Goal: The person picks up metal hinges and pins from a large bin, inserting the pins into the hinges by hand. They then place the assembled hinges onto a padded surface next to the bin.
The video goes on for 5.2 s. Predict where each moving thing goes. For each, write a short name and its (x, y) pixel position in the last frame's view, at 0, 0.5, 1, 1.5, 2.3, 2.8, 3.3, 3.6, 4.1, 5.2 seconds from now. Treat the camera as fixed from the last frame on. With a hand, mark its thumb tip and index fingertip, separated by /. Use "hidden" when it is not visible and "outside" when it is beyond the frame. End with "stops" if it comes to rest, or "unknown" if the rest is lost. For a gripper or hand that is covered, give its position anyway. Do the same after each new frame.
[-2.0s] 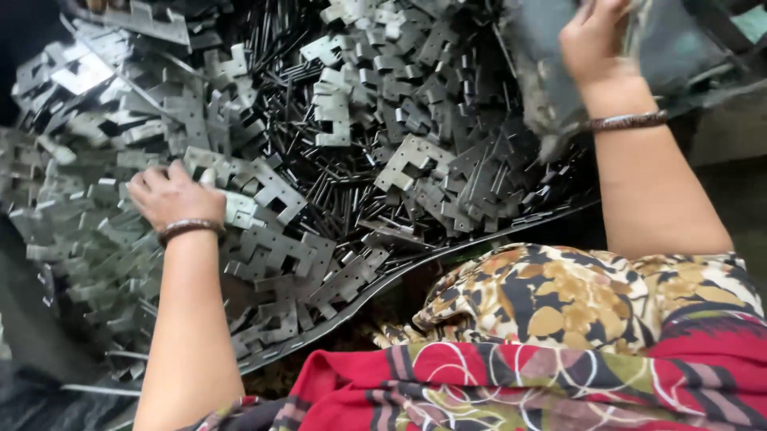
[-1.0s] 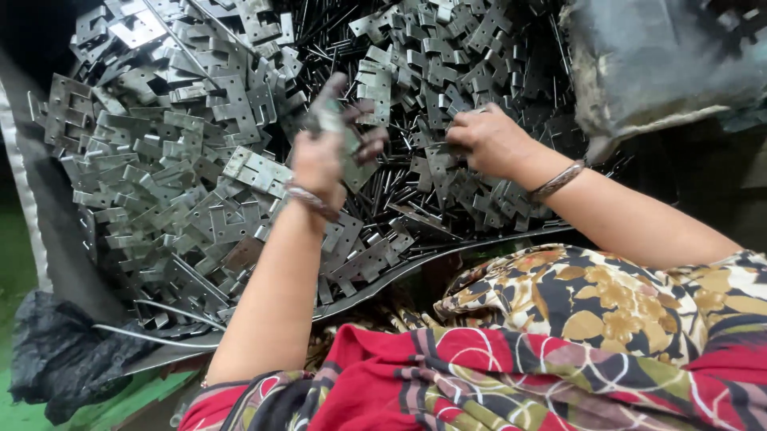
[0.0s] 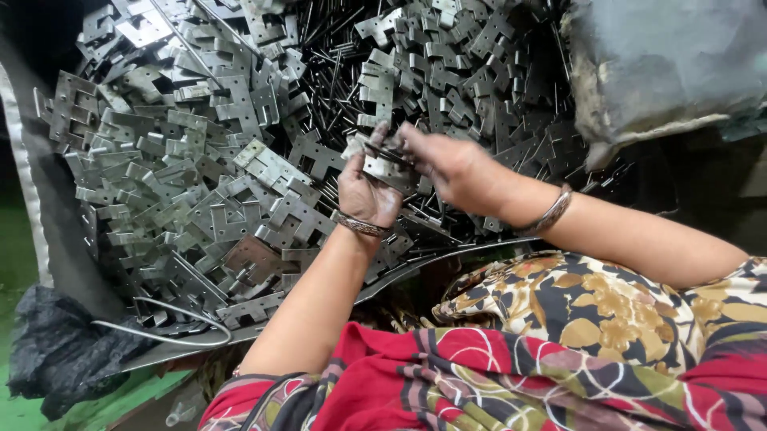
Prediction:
notched metal hinge leaf: (383, 170) (466, 74) (712, 38) (681, 39) hidden hidden hidden hidden hidden hidden
notched metal hinge leaf: (391, 152) (455, 57) (562, 46) (665, 36) hidden hidden hidden hidden hidden hidden
notched metal hinge leaf: (314, 156) (314, 156) (341, 153) (301, 159) (309, 159) (396, 182) (729, 33) (682, 27) stops
notched metal hinge leaf: hidden hidden hidden (443, 178) (491, 116) (408, 187) (550, 96) (660, 26) stops
notched metal hinge leaf: hidden hidden hidden hidden hidden hidden (310, 169) (350, 169) (293, 148) (346, 169)
notched metal hinge leaf: hidden hidden hidden hidden hidden hidden hidden hidden (457, 132) (420, 117)
left hand: (360, 142)/(389, 123) (362, 144)/(338, 117) (328, 157)/(301, 143) (322, 128)/(324, 113) (349, 161)/(350, 152) (392, 154)/(409, 149) (320, 190)/(311, 174) (353, 173)/(345, 164) (258, 103)/(275, 82) (343, 140)/(351, 122)
right hand: (426, 165)/(406, 125) (495, 97)/(479, 70) (646, 47)/(633, 19) (451, 204)/(464, 182) (500, 80)/(491, 83) (429, 199)/(392, 158) (666, 23)/(672, 25) (545, 79)/(543, 42) (450, 159)/(451, 114) (441, 136)/(433, 104)

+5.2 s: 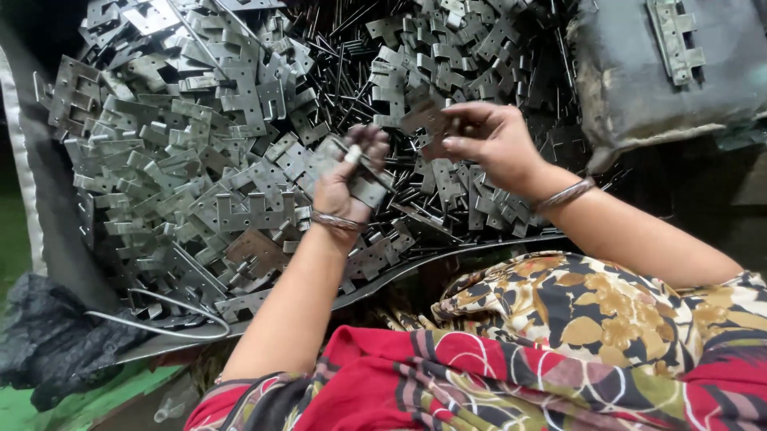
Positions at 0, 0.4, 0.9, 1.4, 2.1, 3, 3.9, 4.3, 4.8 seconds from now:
notched metal hinge leaf: (354, 174) (396, 160) (460, 128) (719, 71) (665, 53) (665, 53) hidden hidden hidden
notched metal hinge leaf: (428, 126) (400, 136) (443, 116) hidden hidden hidden hidden hidden hidden
notched metal hinge leaf: hidden hidden hidden (251, 151) (383, 187) (347, 160) (356, 162) (502, 111) (660, 55)
notched metal hinge leaf: hidden hidden hidden hidden (419, 197) (457, 130) (390, 170) hidden hidden
left hand: (350, 145)/(359, 127) (404, 167)/(396, 145) (348, 199)/(356, 158) (220, 154)/(209, 119) (364, 189)/(368, 174) (376, 170)/(384, 167) (371, 154)/(383, 152) (338, 221)/(336, 201) (371, 213)/(371, 197)
right hand: (448, 145)/(441, 114) (430, 166)/(415, 131) (476, 139)/(466, 106) (667, 71)/(665, 62) (446, 214)/(441, 203) (478, 149)/(472, 133) (410, 195)/(388, 155) (640, 28)/(644, 14) (524, 108)/(519, 97)

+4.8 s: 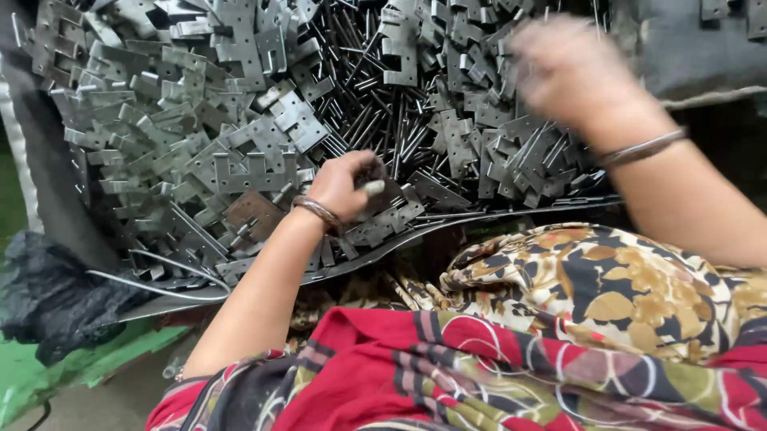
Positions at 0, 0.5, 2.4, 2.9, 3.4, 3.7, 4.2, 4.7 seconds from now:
notched metal hinge leaf: (374, 189) (266, 138) hidden (714, 9) (714, 9) (714, 9) (714, 9) hidden
notched metal hinge leaf: (436, 192) (407, 196) hidden hidden hidden hidden hidden hidden
notched metal hinge leaf: hidden hidden (405, 210) (371, 187) (246, 113) (343, 152) (335, 150) (393, 162)
notched metal hinge leaf: hidden hidden hidden hidden (437, 126) (439, 123) (462, 86) (408, 162)
left hand: (371, 186)/(372, 169) (331, 128)/(335, 111) (379, 225)/(388, 209) (365, 186)/(363, 174) (282, 142)/(256, 71) (349, 166)/(353, 129) (351, 149)/(357, 143) (381, 151)/(403, 136)
right hand: (539, 71)/(533, 60) (425, 193)/(421, 185) unknown

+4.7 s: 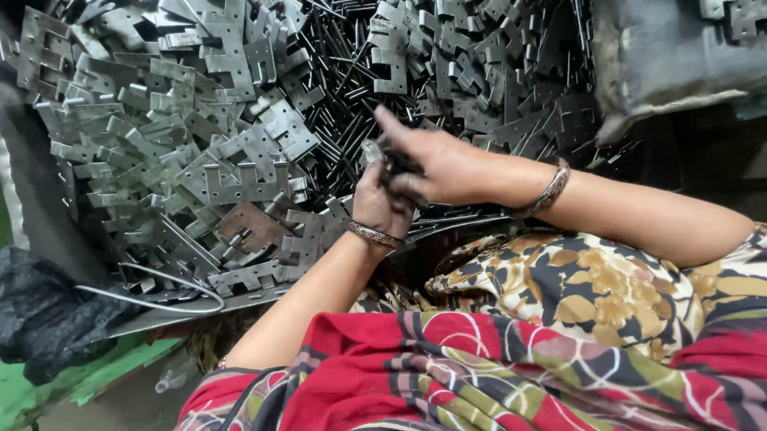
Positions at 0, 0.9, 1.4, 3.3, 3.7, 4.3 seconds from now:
notched metal hinge leaf: (389, 165) (681, 13) (681, 13) hidden hidden hidden
notched metal hinge leaf: hidden (399, 213) (277, 139) hidden hidden hidden
notched metal hinge leaf: hidden hidden hidden (352, 224) (338, 177) (366, 171)
notched metal hinge leaf: hidden hidden hidden (460, 149) (460, 149) (446, 120)
left hand: (377, 154)/(399, 139) (412, 215)/(410, 202) (260, 102)/(264, 82) (349, 224)/(355, 192) (344, 177)/(337, 169) (338, 180)/(346, 164)
right hand: (403, 173)/(380, 102) (555, 43)/(564, 36) (513, 120)/(503, 123) (620, 1)/outside (613, 30)/(611, 19) (470, 136)/(457, 118)

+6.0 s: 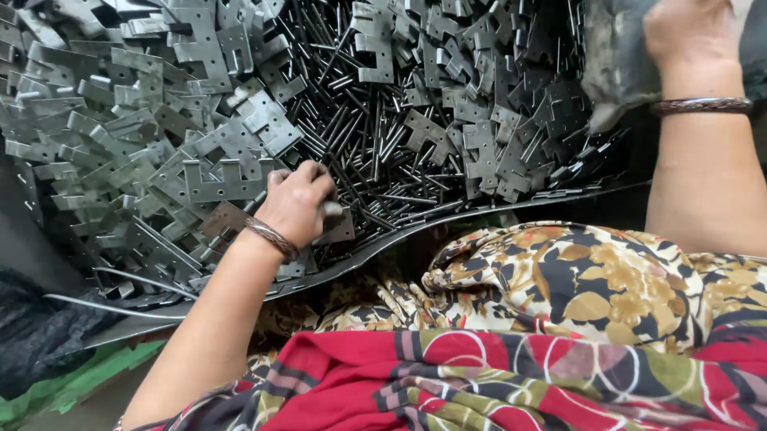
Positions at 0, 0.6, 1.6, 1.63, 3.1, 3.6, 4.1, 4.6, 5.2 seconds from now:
notched metal hinge leaf: (333, 223) (308, 131) (357, 167) (357, 165) outside outside hidden hidden hidden
notched metal hinge leaf: hidden (464, 145) (366, 128) (356, 141) hidden hidden hidden hidden hidden
notched metal hinge leaf: hidden hidden hidden hidden (194, 130) (363, 208) (297, 169) (360, 153) hidden
notched metal hinge leaf: hidden hidden hidden hidden (457, 136) (443, 139) (435, 99) (350, 130) hidden
left hand: (332, 208)/(332, 194) (317, 146)/(322, 121) (314, 135)/(344, 118) (310, 134)/(345, 120) (230, 141)/(205, 78) (350, 200)/(352, 200) (305, 146)/(306, 130) (364, 153)/(350, 118) (224, 131)/(208, 121)
right hand: (678, 3)/(674, 9) (476, 163)/(467, 126) (383, 143)/(351, 94) (375, 155)/(339, 111) (453, 164)/(472, 136) (440, 168)/(446, 132) (439, 88)/(430, 78) (391, 160)/(355, 124) outside

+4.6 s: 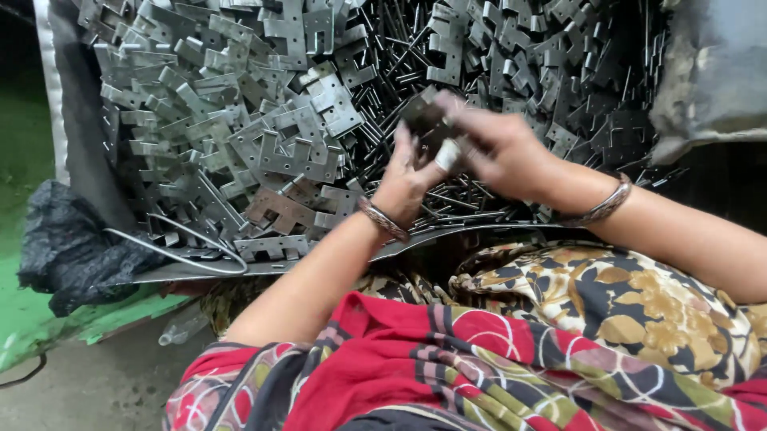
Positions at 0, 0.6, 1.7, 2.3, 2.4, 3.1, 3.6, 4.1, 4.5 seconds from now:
notched metal hinge leaf: (429, 144) hidden outside hidden hidden hidden hidden hidden hidden
notched metal hinge leaf: hidden (321, 135) (439, 203) (433, 148) (457, 140) outside outside stops
notched metal hinge leaf: hidden hidden (545, 105) (446, 160) (470, 153) hidden hidden hidden hidden
notched metal hinge leaf: hidden hidden hidden hidden hidden (366, 116) (328, 38) (457, 149) (395, 106)
notched metal hinge leaf: hidden hidden hidden hidden hidden (503, 132) (497, 126) (506, 120) (583, 41)
left hand: (435, 144)/(423, 108) (302, 103)/(288, 92) (421, 196)/(430, 192) (425, 132)/(450, 123) (452, 140)/(455, 117) (368, 134)/(370, 107) (333, 106)/(339, 39) (441, 150)/(441, 143) (413, 101)/(403, 86)
right hand: (460, 154)/(435, 113) outside (581, 77)/(576, 58) (461, 167)/(441, 97) (480, 160)/(455, 99) (740, 36)/(736, 27) (487, 146)/(502, 112) (514, 134)/(506, 118) (570, 72)/(597, 25)

